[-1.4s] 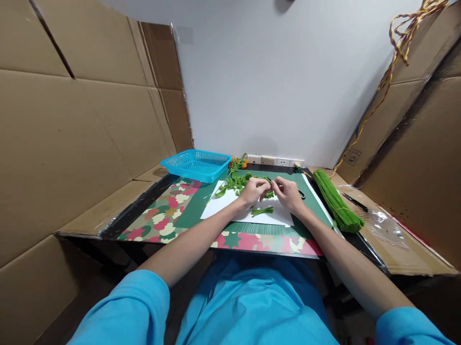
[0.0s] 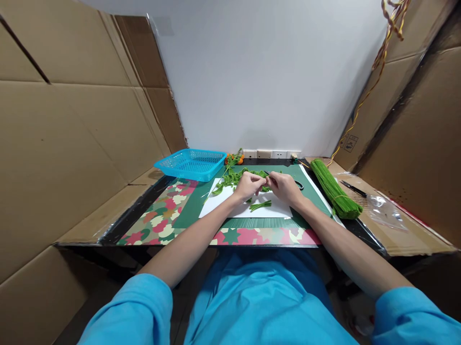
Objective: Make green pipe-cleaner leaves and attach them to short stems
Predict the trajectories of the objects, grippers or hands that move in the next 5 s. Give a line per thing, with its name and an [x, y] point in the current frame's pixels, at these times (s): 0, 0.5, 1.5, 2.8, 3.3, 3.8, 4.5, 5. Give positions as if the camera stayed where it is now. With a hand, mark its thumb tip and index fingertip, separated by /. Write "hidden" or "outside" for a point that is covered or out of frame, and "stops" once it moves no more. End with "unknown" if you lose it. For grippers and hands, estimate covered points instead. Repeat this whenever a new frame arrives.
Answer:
small green pipe-cleaner leaf: [267, 176] [268, 175] [270, 177] [259, 173] [262, 165] [263, 176] [263, 176] hidden
left hand: [267, 180]/[262, 192] [269, 176]/[267, 177] [275, 177]/[270, 179] [259, 168]/[258, 170] [255, 166]/[261, 167] [251, 164]/[257, 167] [255, 169]/[257, 171] [257, 171]/[259, 173]
right hand: [267, 178]/[270, 186] [270, 173]/[271, 179] [273, 170]/[275, 182] [267, 185]/[258, 171] [268, 182]/[260, 164] [270, 183]/[262, 161] [273, 176]/[272, 165] [298, 174]/[304, 169]

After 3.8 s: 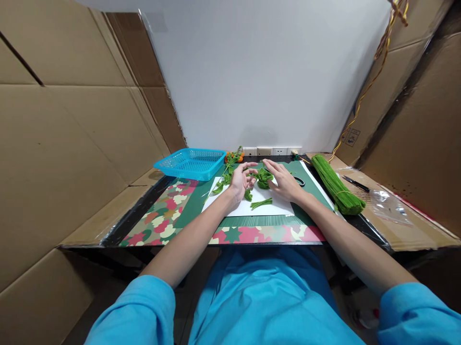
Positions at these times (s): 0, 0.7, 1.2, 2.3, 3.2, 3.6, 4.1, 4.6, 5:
left hand: [250, 162]/[256, 164] [255, 167]/[257, 168] stops
right hand: [270, 181]/[261, 159] [273, 173]/[271, 162] [299, 170]/[305, 165] [293, 172]/[298, 173] [288, 173]/[293, 175] [282, 168]/[290, 175] [281, 168]/[290, 174] [282, 172]/[290, 174] [282, 172]/[289, 174]

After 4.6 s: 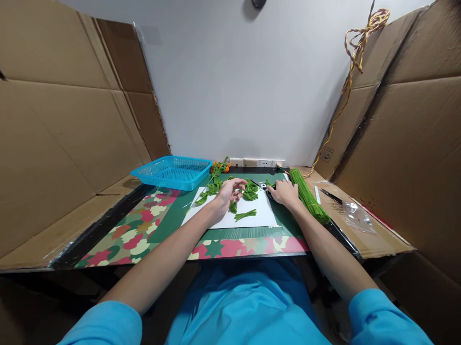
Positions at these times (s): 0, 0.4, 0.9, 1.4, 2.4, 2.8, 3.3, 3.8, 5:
single long green pipe cleaner: hidden hidden hidden hidden [266, 173] [247, 185] [229, 176] [229, 175] [237, 180]
left hand: [244, 182]/[245, 183] [243, 182]/[245, 184] [243, 181]/[245, 184] [243, 181]/[245, 184] [244, 182]/[246, 183] [253, 179]/[251, 175] [231, 165]/[235, 174] [230, 168]/[234, 172] [244, 179]/[245, 181]
right hand: [268, 185]/[275, 188] [268, 185]/[274, 188] [269, 185]/[275, 188] [271, 186]/[275, 188] [257, 189]/[253, 189] [244, 207]/[247, 206] [253, 185]/[250, 177] [267, 178]/[266, 181] [255, 187]/[253, 187]

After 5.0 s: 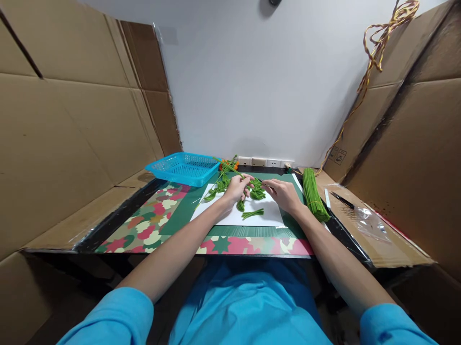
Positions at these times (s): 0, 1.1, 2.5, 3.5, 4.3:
single long green pipe cleaner: [245, 177] [238, 187] [252, 182] [261, 200] [260, 207]
left hand: [252, 177]/[253, 179] [243, 173]/[249, 171] [255, 183]/[263, 182] [265, 182]/[266, 195] [267, 185]/[265, 194]
right hand: [263, 185]/[261, 186] [257, 186]/[259, 187] [269, 178]/[267, 190] [275, 177]/[273, 194] [270, 179]/[270, 192]

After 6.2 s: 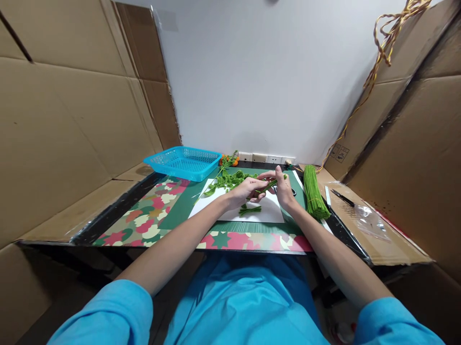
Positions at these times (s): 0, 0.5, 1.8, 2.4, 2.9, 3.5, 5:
single long green pipe cleaner: [267, 186] [268, 186] [274, 180] [271, 178] stops
left hand: [271, 182]/[273, 194] [271, 183]/[272, 195] [267, 180]/[254, 187] [263, 175]/[249, 184] unknown
right hand: [279, 165]/[259, 182] [278, 167]/[264, 188] [289, 161]/[284, 186] [289, 160]/[284, 179] stops

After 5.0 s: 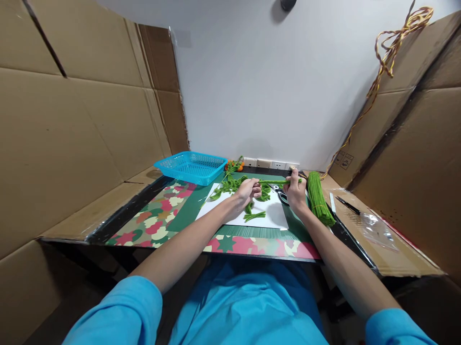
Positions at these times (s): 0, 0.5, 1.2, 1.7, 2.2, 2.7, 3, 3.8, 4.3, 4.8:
single long green pipe cleaner: [274, 182] [274, 181] [275, 183] [275, 184] [271, 185] [272, 185] [268, 182] [270, 183] [266, 178] [264, 177]
left hand: [262, 180]/[254, 183] [262, 178]/[253, 181] [267, 177]/[259, 187] [273, 183]/[269, 187] [273, 185]/[269, 188] [273, 185]/[269, 186] [270, 180]/[266, 181] [271, 182]/[267, 186] [266, 176]/[261, 182] [264, 176]/[260, 182]
right hand: [294, 168]/[286, 184] [293, 168]/[285, 184] [292, 169]/[287, 190] [285, 169]/[283, 192] [279, 172]/[277, 196] [279, 172]/[277, 194] [277, 172]/[275, 194] [278, 172]/[276, 192] [271, 177]/[266, 183] [271, 184]/[263, 179]

